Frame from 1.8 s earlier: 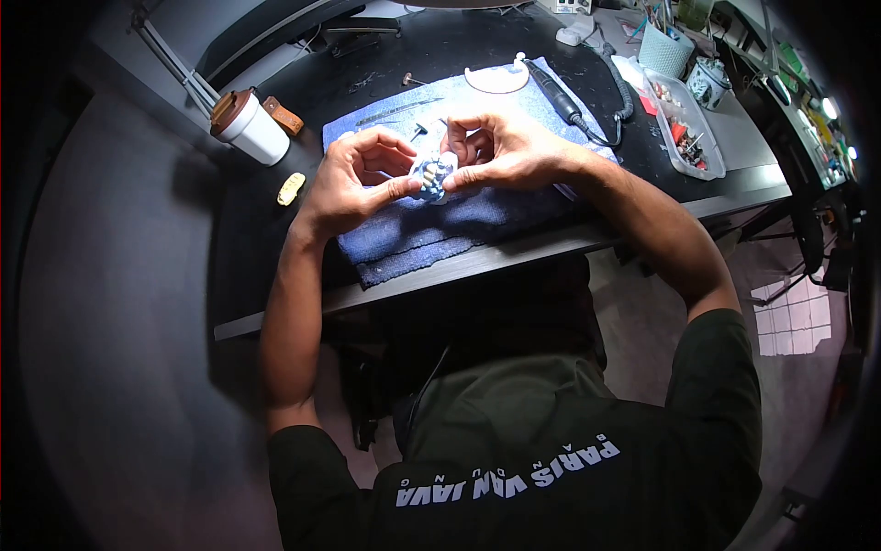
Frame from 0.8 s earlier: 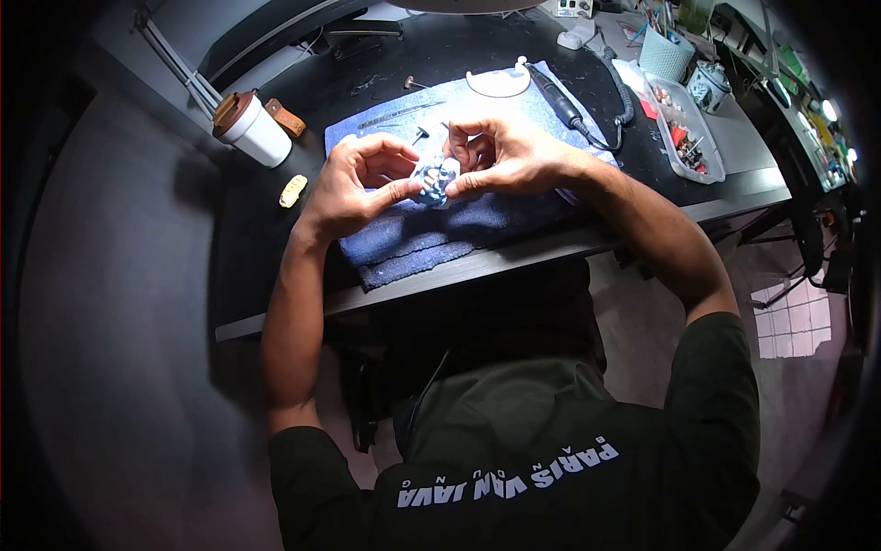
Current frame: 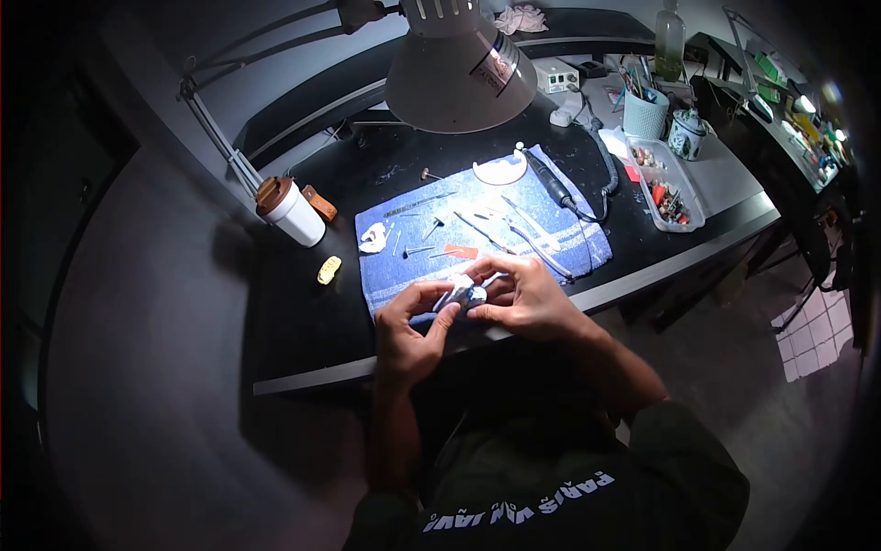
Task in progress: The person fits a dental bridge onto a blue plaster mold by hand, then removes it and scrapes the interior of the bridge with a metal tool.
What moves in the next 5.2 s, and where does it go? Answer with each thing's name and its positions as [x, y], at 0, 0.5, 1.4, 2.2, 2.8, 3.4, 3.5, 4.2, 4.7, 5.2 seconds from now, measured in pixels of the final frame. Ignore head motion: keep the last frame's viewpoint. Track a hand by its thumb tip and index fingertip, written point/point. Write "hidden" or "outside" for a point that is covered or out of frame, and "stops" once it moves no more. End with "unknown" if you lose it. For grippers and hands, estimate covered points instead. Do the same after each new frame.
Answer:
left hand: [456, 305]/[451, 286] [464, 326]/[455, 300] [466, 325]/[458, 300] [465, 328]/[457, 302] [463, 328]/[457, 304] [464, 328]/[458, 304] [463, 328]/[457, 304] [451, 315]/[446, 294] [457, 311]/[450, 293] [466, 314]/[465, 292]
right hand: [473, 314]/[468, 279] [484, 318]/[475, 292] [482, 318]/[475, 294] [485, 321]/[479, 298] [485, 324]/[476, 300] [487, 322]/[477, 299] [488, 321]/[476, 297] [480, 319]/[475, 297] [479, 314]/[476, 293] [481, 314]/[468, 271]

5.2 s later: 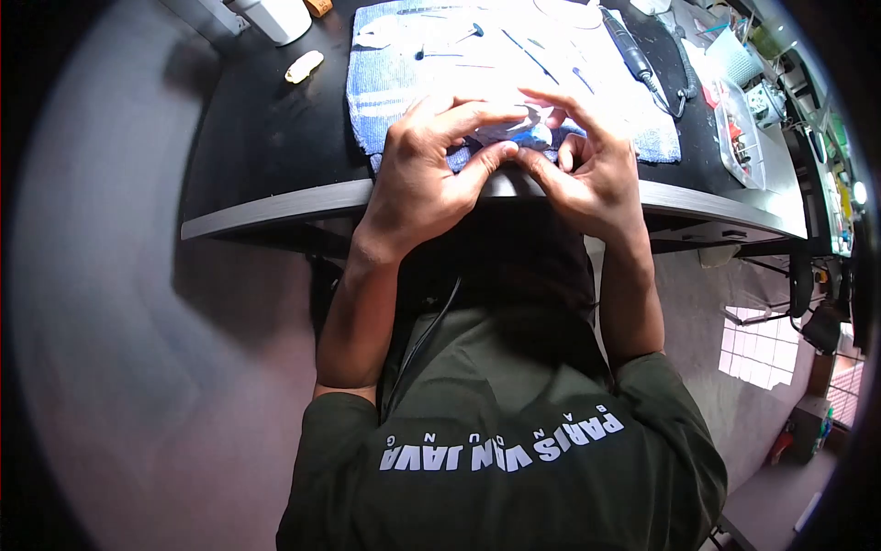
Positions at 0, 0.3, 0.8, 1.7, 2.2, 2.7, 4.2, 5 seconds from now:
small white dental bridge: hidden hidden hidden hidden [523, 115] [553, 128] [532, 133] [531, 135]
left hand: [507, 149]/[519, 116] [507, 150]/[521, 116] [509, 153]/[521, 118] [506, 163]/[517, 111] [510, 164]/[512, 109] [526, 150]/[526, 107] [523, 144]/[519, 122] [523, 140]/[516, 124]
right hand: [524, 156]/[526, 92] [510, 244]/[510, 236] [426, 293]/[415, 285] [449, 313]/[448, 301] [528, 134]/[533, 114] [552, 141]/[550, 121] [540, 145]/[539, 130] [540, 148]/[543, 139]

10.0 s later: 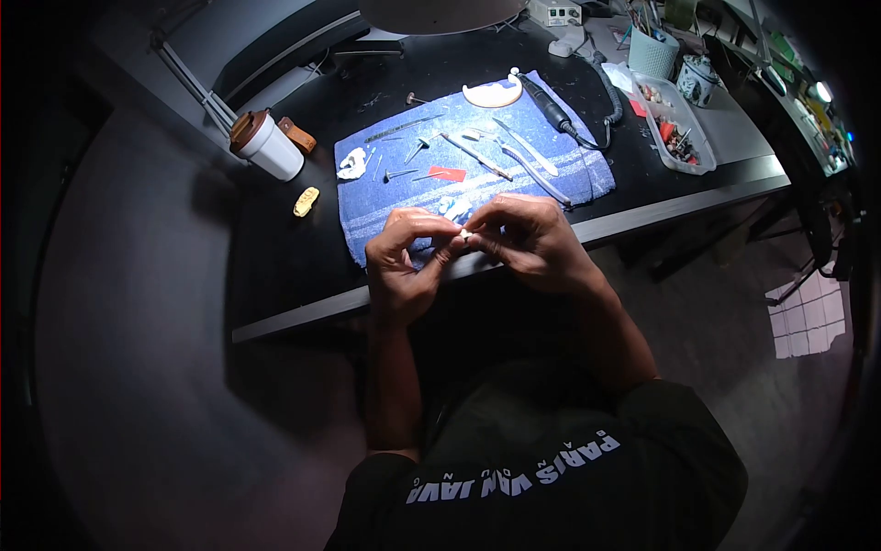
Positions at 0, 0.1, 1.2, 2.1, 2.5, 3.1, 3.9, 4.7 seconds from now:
flat-handled metal scraping tool: [529, 147] [529, 147] [529, 147] [520, 144] [525, 140] [554, 145] [579, 142] [608, 168]
right hand: [469, 245]/[469, 231] [470, 243]/[470, 230] [479, 249]/[481, 237] [536, 161]/[547, 154] [551, 148]/[553, 144] [584, 111]/[591, 106] [571, 123]/[566, 136] [568, 152]/[576, 157]

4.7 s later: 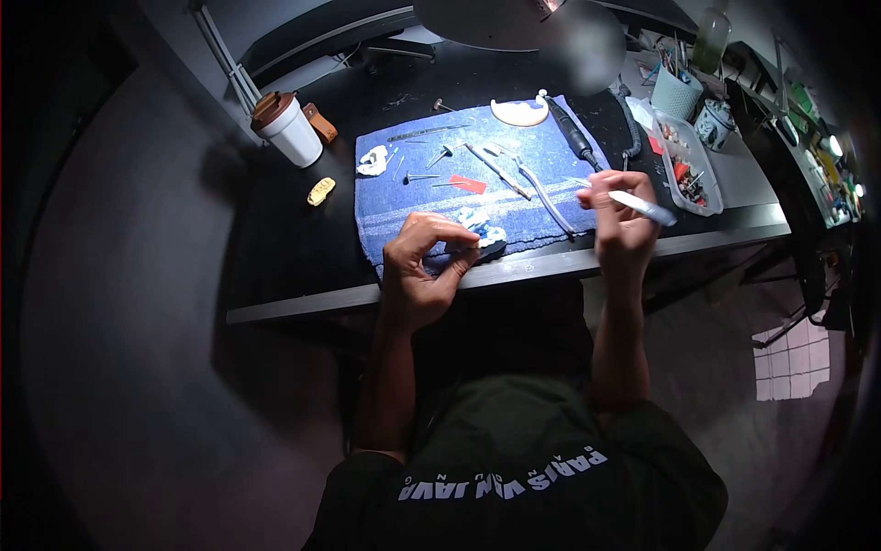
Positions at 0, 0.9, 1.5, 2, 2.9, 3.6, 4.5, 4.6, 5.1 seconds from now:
blue plaster dental mold: [482, 231] [482, 231] [482, 231] [482, 237] [483, 226] [500, 203] [524, 198] stops
flat-handled metal scraping tool: [626, 201] [537, 220] [532, 216] [508, 227] [519, 233] [534, 221] [520, 239] [524, 242] [528, 248]
left hand: [470, 252]/[471, 243] [469, 255]/[464, 242] [466, 252]/[463, 240] [467, 247]/[464, 238] [459, 244]/[453, 233] [468, 248]/[459, 245] [467, 241]/[462, 231] stops
right hand: [591, 180]/[598, 187] [504, 203]/[515, 207] [495, 204]/[499, 215] [491, 269]/[487, 231] [487, 245]/[494, 212] [504, 217]/[519, 207] [484, 225]/[486, 205] [488, 225]/[490, 206] [490, 231]/[493, 219]

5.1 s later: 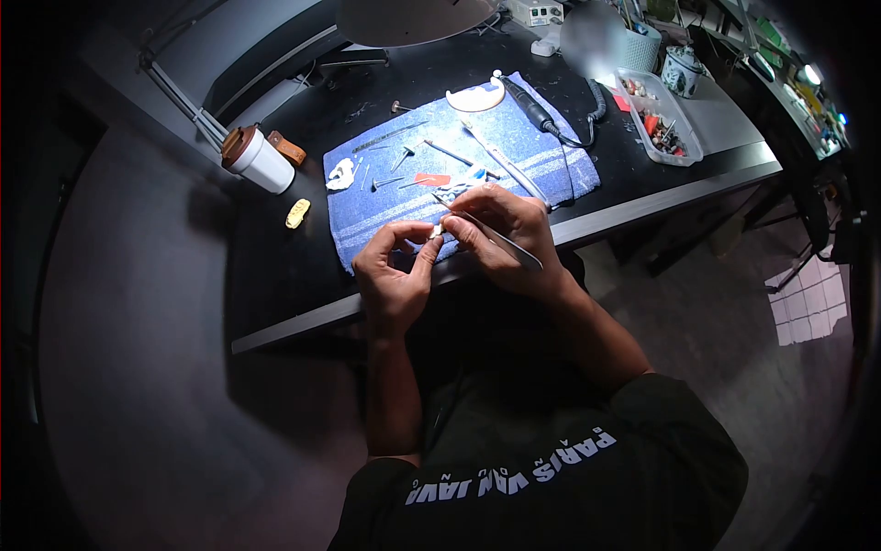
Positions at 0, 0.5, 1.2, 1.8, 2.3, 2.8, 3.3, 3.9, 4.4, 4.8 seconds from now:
flat-handled metal scraping tool: [490, 233] [495, 244] [499, 248] [499, 251] stops
right hand: [452, 223]/[453, 211] [454, 230]/[460, 226] [458, 238]/[468, 232] stops

